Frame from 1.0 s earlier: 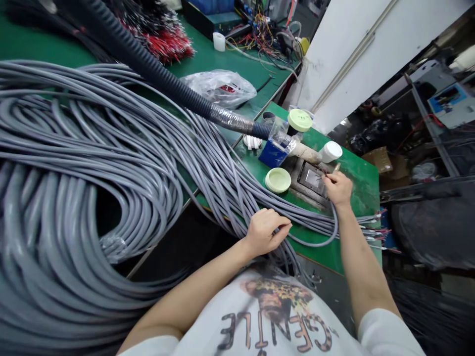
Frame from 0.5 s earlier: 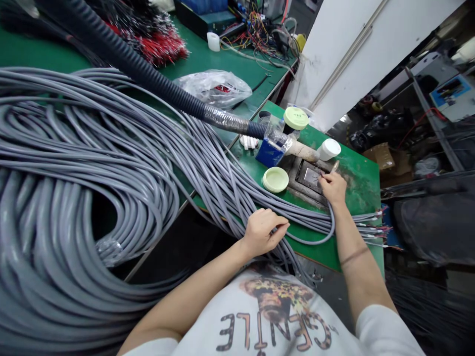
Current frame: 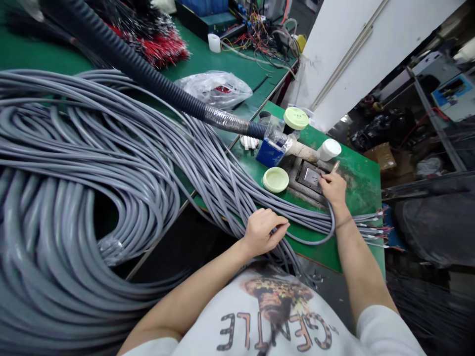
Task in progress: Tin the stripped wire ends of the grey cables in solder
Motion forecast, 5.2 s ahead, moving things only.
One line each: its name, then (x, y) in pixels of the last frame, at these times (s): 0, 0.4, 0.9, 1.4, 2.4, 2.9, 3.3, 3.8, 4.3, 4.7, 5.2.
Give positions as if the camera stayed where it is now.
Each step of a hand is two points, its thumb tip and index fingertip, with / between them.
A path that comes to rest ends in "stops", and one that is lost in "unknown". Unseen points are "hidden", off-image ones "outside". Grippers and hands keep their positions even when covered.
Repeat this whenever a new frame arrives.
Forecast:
grey cable with stripped wire ends: (331, 234) (342, 244) (348, 270) (347, 269) (313, 264) (307, 265) (299, 259) (303, 263) (310, 261) (317, 257) (349, 195)
left hand: (287, 226)/(288, 225) (289, 224)/(289, 225) (319, 207)/(312, 197) (317, 212)/(322, 210) (307, 224)/(310, 227) (301, 228)/(305, 231) (292, 219)/(296, 225) (295, 221)/(299, 225) (299, 224)/(304, 224) (291, 208)/(297, 208) (288, 229)/(295, 222)
right hand: (321, 178)/(318, 179) (327, 184)/(325, 185) (319, 203)/(315, 203) (325, 217)/(315, 197) (333, 191)/(326, 198) (308, 204)/(303, 209) (304, 206)/(300, 205) (308, 206)/(307, 211) (307, 205)/(306, 212) (302, 233)/(296, 226) (313, 173)/(307, 170)

